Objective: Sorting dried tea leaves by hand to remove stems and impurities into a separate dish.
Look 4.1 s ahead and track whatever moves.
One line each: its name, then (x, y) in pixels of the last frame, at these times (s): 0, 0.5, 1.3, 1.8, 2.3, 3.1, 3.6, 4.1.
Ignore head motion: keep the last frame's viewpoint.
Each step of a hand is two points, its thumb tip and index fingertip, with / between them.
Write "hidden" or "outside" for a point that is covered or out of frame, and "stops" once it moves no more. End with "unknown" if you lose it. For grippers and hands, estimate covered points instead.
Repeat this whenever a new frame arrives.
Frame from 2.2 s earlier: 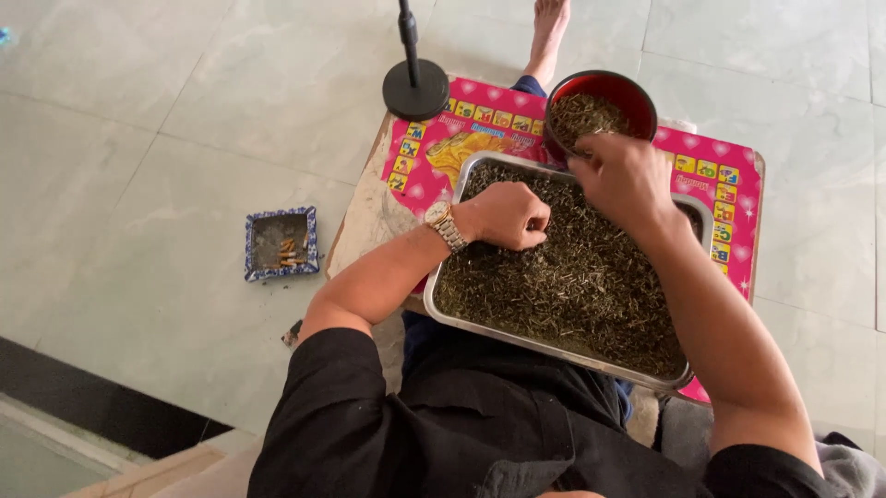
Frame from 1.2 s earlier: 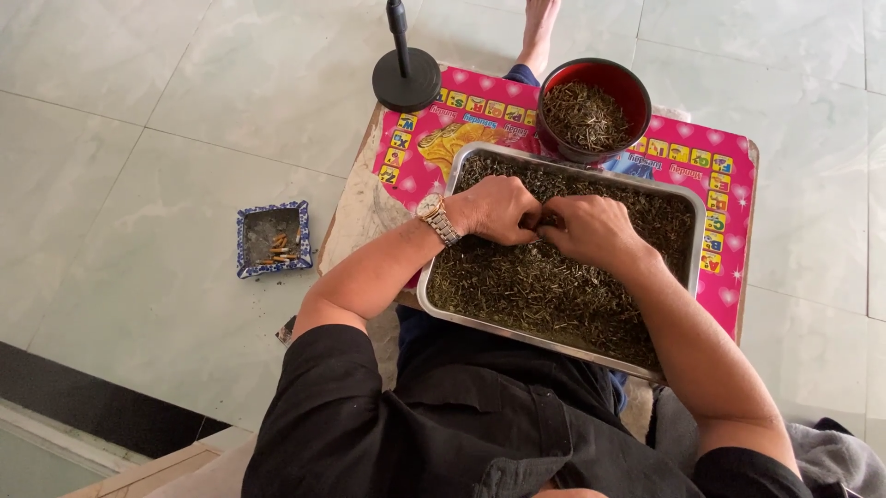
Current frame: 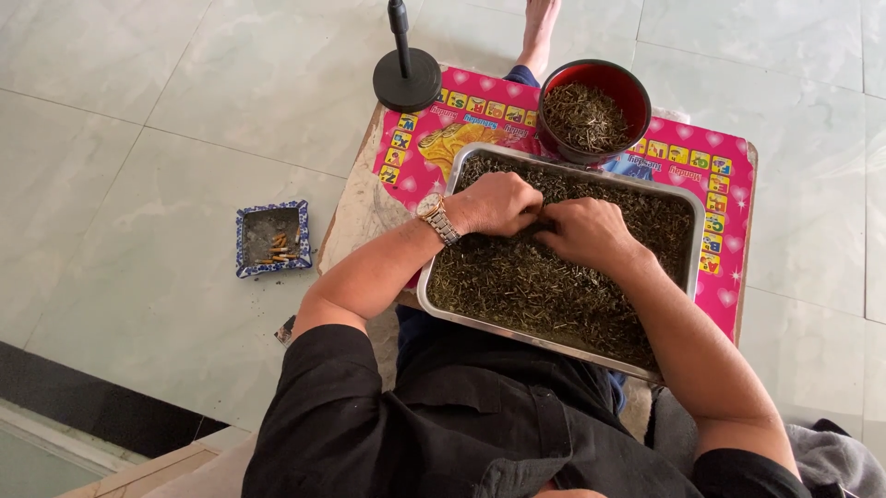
right hand: (546, 235)/(554, 229) (550, 227)/(564, 230) (551, 229)/(559, 224) (557, 217)/(555, 213) stops

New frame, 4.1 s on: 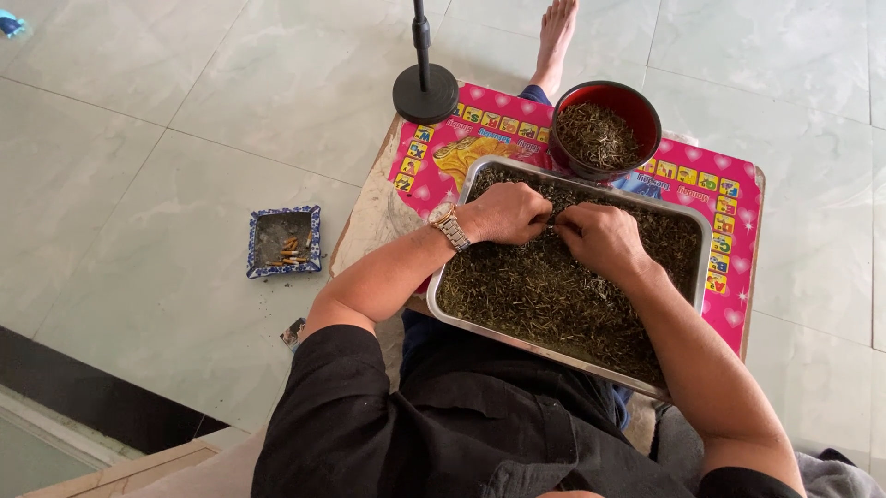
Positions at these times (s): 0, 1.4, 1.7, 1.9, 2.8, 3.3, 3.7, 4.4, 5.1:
pinch of dried tea stems: (551, 220) (603, 109) hidden hidden hidden hidden hidden hidden hidden
pinch of dried tea stems: (556, 227) (612, 111) hidden hidden hidden hidden hidden hidden hidden
left hand: (537, 226)/(532, 223) (594, 116)/(584, 127) (547, 194)/(539, 195) (532, 228)/(527, 224) (566, 179)/(549, 197) (577, 173)/(562, 184) (546, 240)/(540, 236) (549, 228)/(549, 220) (547, 224)/(544, 221)
right hand: (565, 228)/(564, 226) (625, 114)/(622, 105) (595, 213)/(601, 205) (574, 244)/(577, 241) (575, 230)/(580, 231) (617, 130)/(618, 113) (574, 238)/(578, 232) (571, 238)/(570, 236) (568, 238)/(570, 232)

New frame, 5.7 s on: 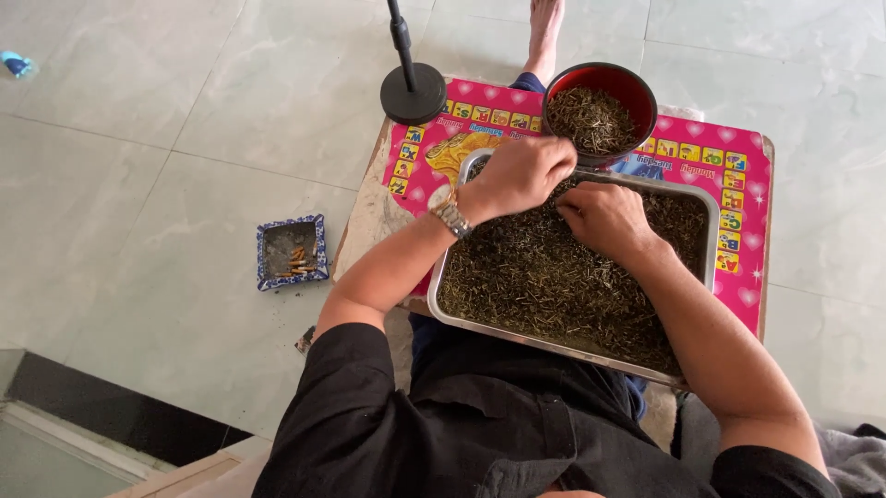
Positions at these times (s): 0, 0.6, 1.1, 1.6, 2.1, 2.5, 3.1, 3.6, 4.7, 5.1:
pinch of dried tea stems: hidden hidden hidden (553, 215) (618, 111) hidden hidden hidden hidden hidden
left hand: (570, 162)/(569, 167) (549, 182)/(539, 188) (539, 233)/(533, 230) (549, 217)/(547, 221) (613, 116)/(606, 122) (513, 226)/(510, 226) (514, 240)/(505, 253) (537, 286)/(553, 271) (491, 165)/(491, 165) (529, 257)/(527, 250)
right hand: (565, 211)/(567, 208) (605, 127)/(604, 125) (570, 244)/(575, 241) (561, 239)/(560, 235) (561, 238)/(562, 239) (575, 213)/(573, 218) (612, 232)/(610, 222) (587, 293)/(582, 288) (572, 269)/(579, 271) (565, 263)/(572, 262)

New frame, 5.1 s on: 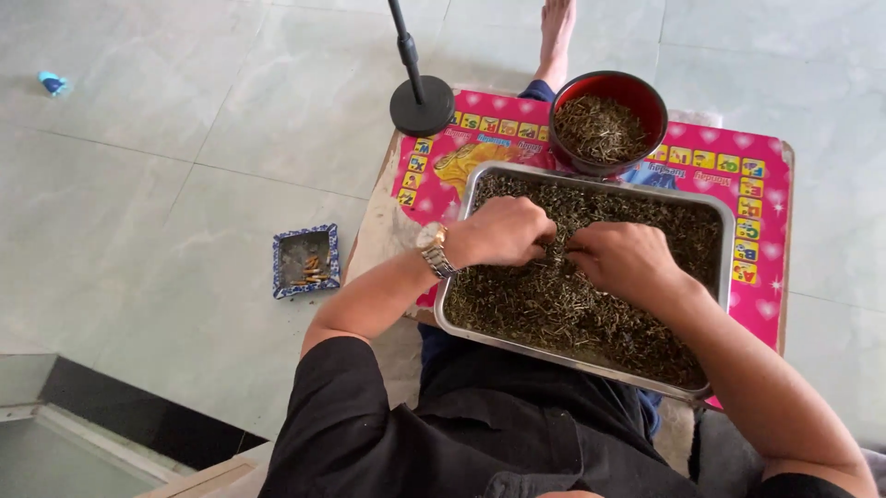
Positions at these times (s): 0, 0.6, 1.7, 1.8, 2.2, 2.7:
left hand: (540, 251)/(537, 244) (530, 233)/(540, 227) (540, 260)/(539, 254) (541, 256)/(536, 250) (523, 231)/(507, 247) (537, 233)/(544, 233)
right hand: (576, 256)/(584, 255) (583, 267)/(581, 265) (574, 258)/(575, 262) (576, 255)/(578, 262) (596, 258)/(594, 248) (588, 230)/(587, 220)

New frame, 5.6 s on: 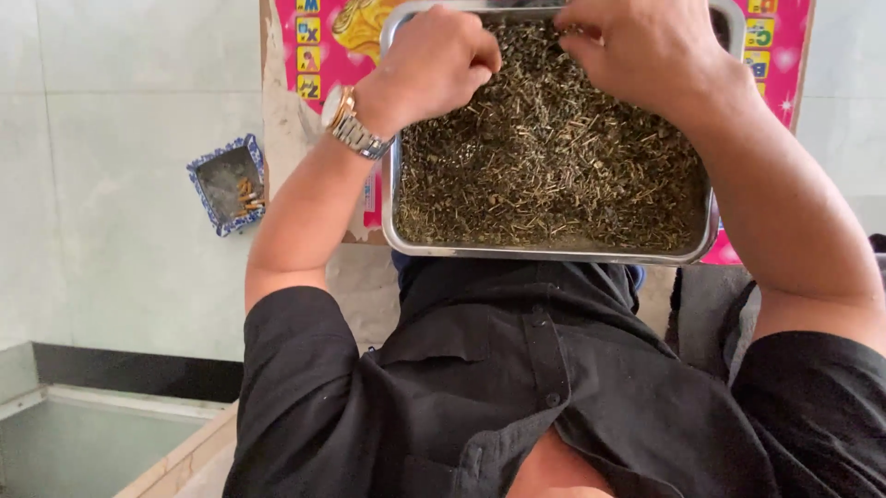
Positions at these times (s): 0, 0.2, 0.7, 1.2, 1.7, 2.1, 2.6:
left hand: (479, 62)/(491, 76) (489, 57)/(494, 57) (490, 60)/(486, 64) unknown
right hand: (571, 41)/(568, 24) (545, 60)/(540, 55) (537, 60)/(541, 68) outside (553, 128)/(564, 89) (563, 76)/(555, 64) (543, 106)/(544, 99)

